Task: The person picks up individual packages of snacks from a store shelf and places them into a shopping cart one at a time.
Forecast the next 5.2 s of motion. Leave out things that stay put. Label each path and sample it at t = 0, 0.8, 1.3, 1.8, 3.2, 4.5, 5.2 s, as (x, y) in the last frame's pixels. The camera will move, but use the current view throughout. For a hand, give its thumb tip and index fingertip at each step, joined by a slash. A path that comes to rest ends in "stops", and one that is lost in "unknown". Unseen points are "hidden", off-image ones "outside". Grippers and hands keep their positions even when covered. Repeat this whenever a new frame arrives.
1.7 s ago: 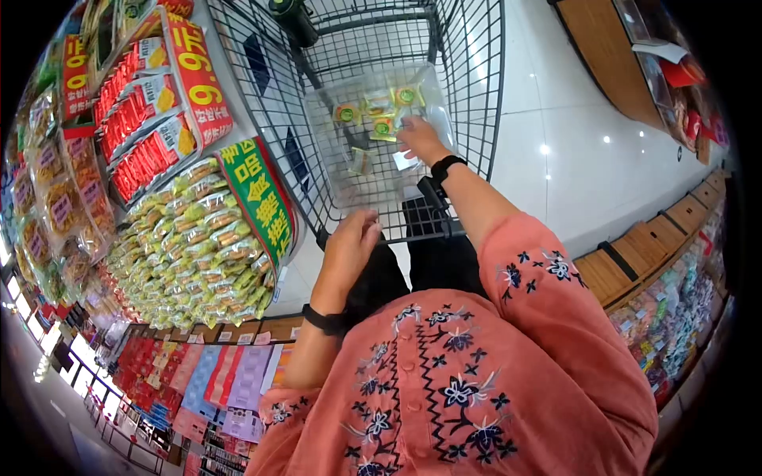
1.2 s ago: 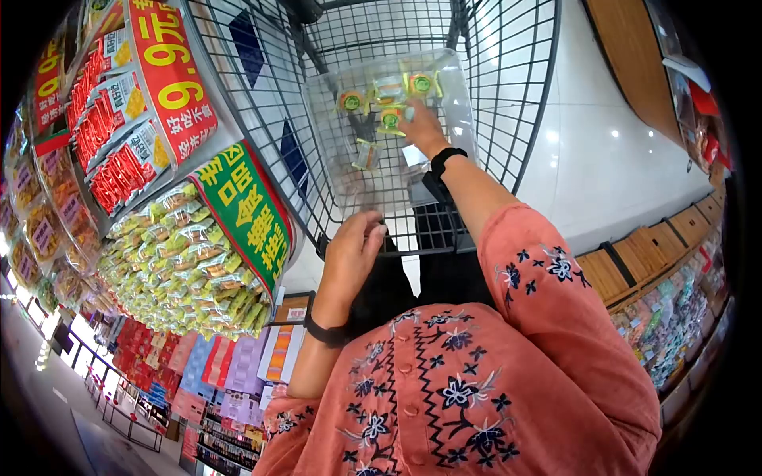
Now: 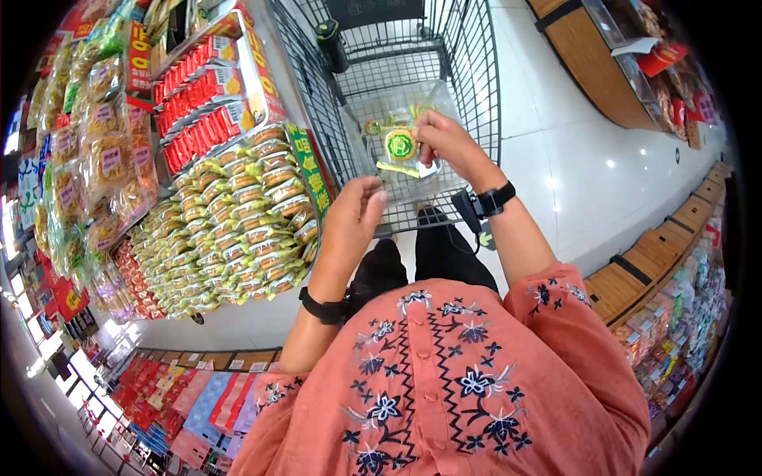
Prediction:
small cake in yellow-green wrapper: (400, 148) (312, 273) (283, 242) (290, 218) (292, 212) stops
left hand: (383, 196)/(377, 184) (313, 281)/(309, 262) (279, 256)/(269, 237) (280, 231)/(267, 220) (285, 231)/(274, 224) (403, 227)/(395, 218) (412, 192)/(405, 189)
right hand: (415, 129)/(418, 134) (310, 264)/(318, 247) (294, 261)/(298, 242) (303, 226)/(307, 209) (313, 218)/(321, 206) (417, 141)/(420, 134) (426, 113)/(422, 118)

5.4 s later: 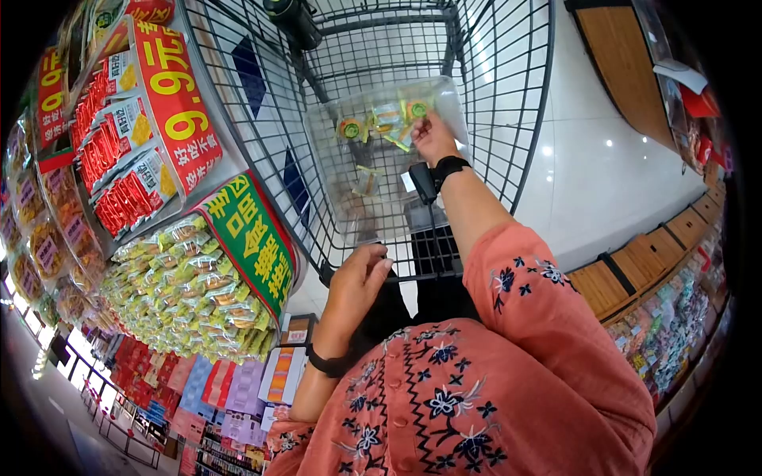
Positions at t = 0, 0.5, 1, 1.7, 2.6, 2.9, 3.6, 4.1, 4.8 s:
small cake in yellow-green wrapper: (418, 111) (418, 117) (385, 212) (212, 361) (253, 334) (254, 325) (255, 322) (258, 315) (246, 310)
right hand: (427, 108)/(422, 111) (430, 114)/(425, 120) (412, 223)/(402, 208) (263, 374)/(259, 343) (271, 344)/(271, 333) (268, 332)/(271, 315) (268, 332)/(275, 324) (273, 339)/(271, 321) (327, 306)/(332, 304)

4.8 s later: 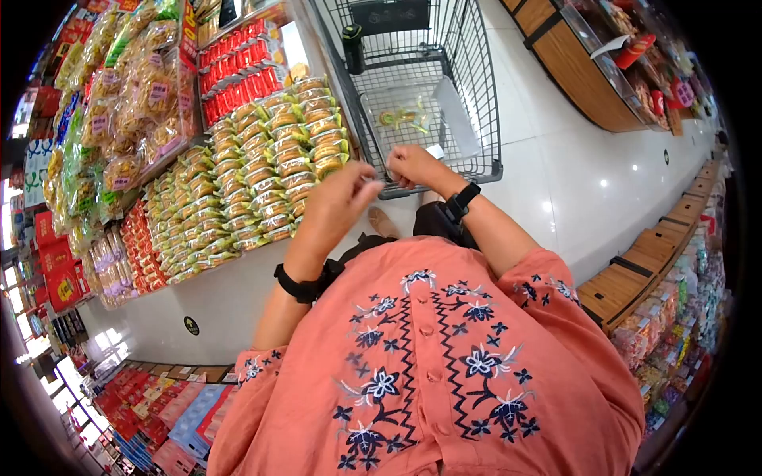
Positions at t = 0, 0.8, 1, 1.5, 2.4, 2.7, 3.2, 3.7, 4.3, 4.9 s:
small cake in yellow-green wrapper: (407, 117) (407, 117) (407, 117) (407, 117) (413, 127) (391, 147) (337, 166) (345, 172) (330, 170) (331, 173)
left hand: (377, 188)/(369, 174) (415, 169)/(407, 165) (416, 158)/(409, 154) (416, 158)/(410, 157) (404, 147)/(398, 111) (378, 161)/(375, 134) (335, 177)/(326, 159) (331, 179)/(326, 163) (324, 189)/(313, 170) (325, 191)/(314, 174)
right hand: (388, 162)/(390, 169) (431, 117)/(430, 118) (427, 107)/(427, 111) (420, 116)/(419, 118) (433, 120)/(426, 130) (409, 132)/(404, 142) (351, 165)/(347, 157) (356, 169)/(356, 164) (346, 177)/(347, 166) (346, 176)/(348, 166)

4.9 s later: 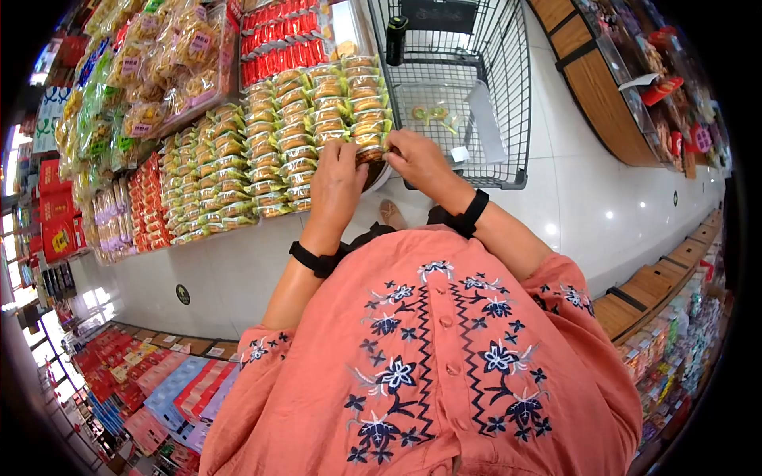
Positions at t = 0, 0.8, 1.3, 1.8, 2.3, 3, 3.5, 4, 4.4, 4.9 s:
left hand: (363, 167)/(356, 147) (364, 168)/(358, 152) (363, 165)/(360, 149) (337, 172)/(333, 149) (334, 165)/(331, 144) (335, 209)/(326, 188) (330, 198)/(323, 182) (335, 191)/(325, 179) (407, 161)/(403, 147) (446, 163)/(441, 151)
right hand: (387, 155)/(390, 146) (391, 156)/(393, 146) (382, 161)/(385, 136) (374, 165)/(379, 131) (374, 164)/(379, 133) (371, 183)/(375, 145) (362, 189)/(364, 155) (370, 180)/(372, 149) (433, 135)/(436, 130) (453, 134)/(453, 136)

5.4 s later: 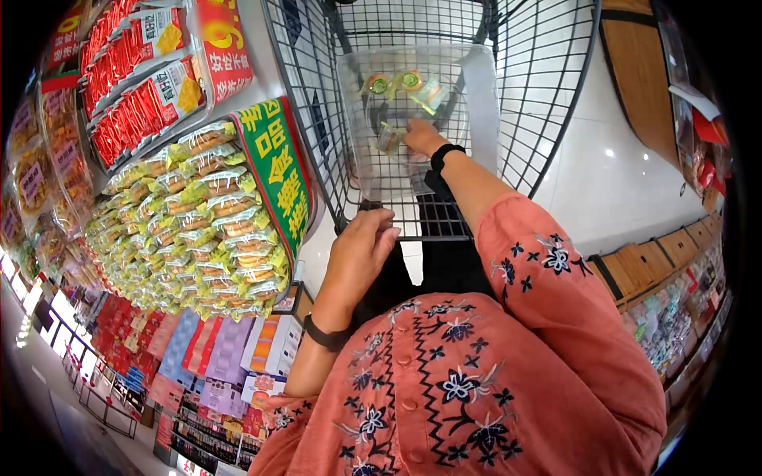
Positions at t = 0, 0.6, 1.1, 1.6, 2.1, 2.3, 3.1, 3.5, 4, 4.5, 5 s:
small cake in yellow-green wrapper: (389, 139) (391, 136) (348, 314) (291, 326) (274, 298) (273, 298) (273, 300) (280, 299) (274, 300) (271, 290) (271, 290)
left hand: (395, 233)/(387, 214) (388, 265)/(382, 244) (355, 342)/(335, 328) (286, 339)/(271, 333) (266, 331)/(257, 331) (263, 329)/(258, 332) (270, 330)/(262, 327) (275, 328)/(269, 324) (268, 342)/(268, 342) (220, 340)/(202, 331) (214, 311)/(177, 292)
right hand: (402, 137)/(406, 137) (394, 122)/(394, 127) (364, 305)/(367, 308) (297, 342)/(304, 335) (296, 308)/(296, 292) (292, 307)/(288, 296) (287, 311)/(276, 308) (296, 314)/(285, 309) (293, 311)/(287, 301) (312, 326)/(309, 308) (334, 308)/(336, 289)

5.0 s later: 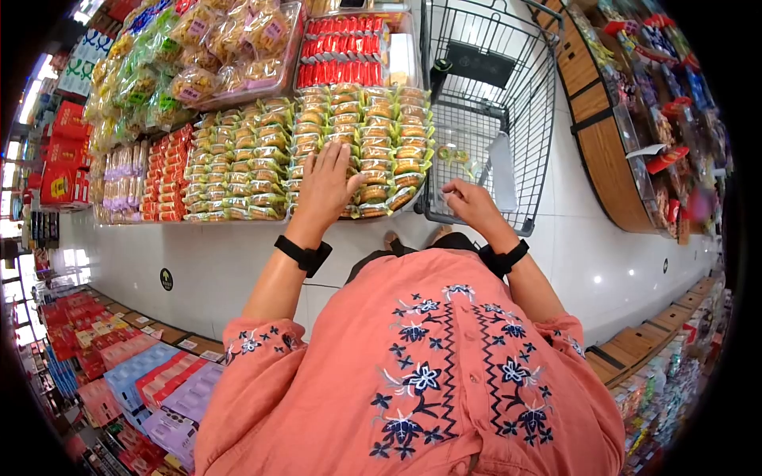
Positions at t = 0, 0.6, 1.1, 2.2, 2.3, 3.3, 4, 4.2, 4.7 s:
left hand: (361, 176)/(348, 146) (373, 183)/(377, 158) (381, 212)/(377, 187) (380, 202)/(375, 184) (380, 204)/(374, 185) (373, 201)/(367, 189) (373, 206)/(367, 191) (372, 207)/(367, 194) (368, 215)/(362, 201)
right hand: (447, 198)/(446, 193) (463, 178)/(460, 177) (481, 170)/(475, 168) (482, 151)/(474, 142) (471, 136)/(460, 125) (398, 128)/(381, 120) (398, 162)/(379, 157) (399, 169)/(379, 162) (394, 188)/(381, 183)

